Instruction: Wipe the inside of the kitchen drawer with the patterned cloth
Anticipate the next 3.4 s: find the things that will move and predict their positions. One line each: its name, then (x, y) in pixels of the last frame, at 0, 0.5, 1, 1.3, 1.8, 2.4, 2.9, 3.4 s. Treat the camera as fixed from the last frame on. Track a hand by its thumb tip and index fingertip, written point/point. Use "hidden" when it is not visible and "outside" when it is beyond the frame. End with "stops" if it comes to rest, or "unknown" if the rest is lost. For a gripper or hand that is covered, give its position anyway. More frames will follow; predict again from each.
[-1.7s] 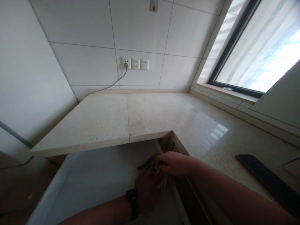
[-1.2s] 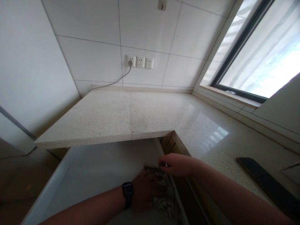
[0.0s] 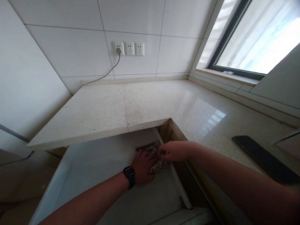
beige and brown patterned cloth: (153, 157) (135, 139) (145, 173) (136, 176) (130, 177) stops
left hand: (154, 177)/(161, 158) (136, 147)/(137, 136) (135, 200)/(150, 172) (130, 205)/(141, 174) outside/(124, 200) outside/(104, 213) outside/(102, 214) (85, 223)/(92, 212)
right hand: (164, 158)/(161, 156) (165, 158)/(160, 155) (163, 154)/(159, 152) (162, 149)/(158, 147) (160, 144)/(158, 142) (159, 143)/(158, 141) (159, 148)/(159, 146) (133, 186)/(127, 175)

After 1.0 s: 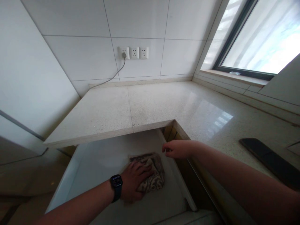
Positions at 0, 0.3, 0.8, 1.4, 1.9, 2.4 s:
beige and brown patterned cloth: (149, 174) (140, 176) (135, 177) stops
left hand: (140, 200)/(154, 173) (135, 204)/(146, 174) outside/(130, 198) outside/(111, 209) outside/(109, 210) (93, 217)/(100, 208)
right hand: (167, 156)/(163, 153) (166, 150)/(162, 148) (164, 145)/(162, 144) (163, 145)/(162, 142) (163, 149)/(163, 147) (138, 185)/(133, 174)

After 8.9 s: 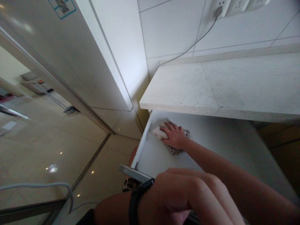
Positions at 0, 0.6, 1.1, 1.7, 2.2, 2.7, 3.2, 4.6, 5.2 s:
beige and brown patterned cloth: (170, 136) (173, 138) (177, 140) (173, 152) (171, 154) (175, 146) (186, 137) (183, 125) (165, 151)
left hand: outside (131, 97)/(134, 98) (143, 115)/(142, 114) (143, 123)/(144, 120) unknown
right hand: (163, 140)/(162, 129) (165, 139)/(164, 128) (170, 144)/(167, 132) (167, 161)/(160, 145) (165, 164)/(158, 147) (167, 149)/(164, 136) (180, 137)/(176, 126) (177, 123)/(178, 116) (160, 159)/(151, 146)

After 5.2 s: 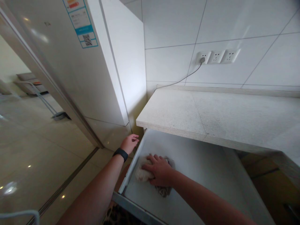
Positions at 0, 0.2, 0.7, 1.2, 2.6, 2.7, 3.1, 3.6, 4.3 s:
beige and brown patterned cloth: (156, 174) (156, 175) (172, 153) (156, 181) (157, 174) (160, 172) (150, 191) (160, 179) (142, 196)
left hand: (138, 140)/(139, 137) (137, 141)/(138, 139) (138, 139)/(137, 141) (136, 138)/(133, 145) (138, 141)/(137, 144) (138, 141)/(137, 144) (137, 138)/(134, 146) (139, 142)/(138, 144) (138, 137)/(133, 143)
right hand: (150, 182)/(142, 166) (152, 186)/(142, 170) (165, 152)/(165, 142) (153, 194)/(142, 174) (151, 180)/(145, 163) (152, 176)/(147, 160) (147, 206)/(133, 183) (151, 179)/(142, 167) (139, 198)/(124, 184)

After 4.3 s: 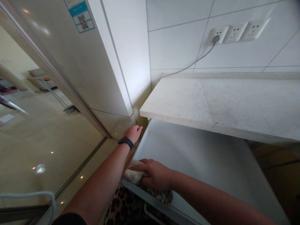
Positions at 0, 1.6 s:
beige and brown patterned cloth: (146, 180) (169, 198)
left hand: (142, 127)/(138, 133) (152, 127)/(145, 133)
right hand: (144, 182)/(130, 169) (161, 196)/(152, 185)

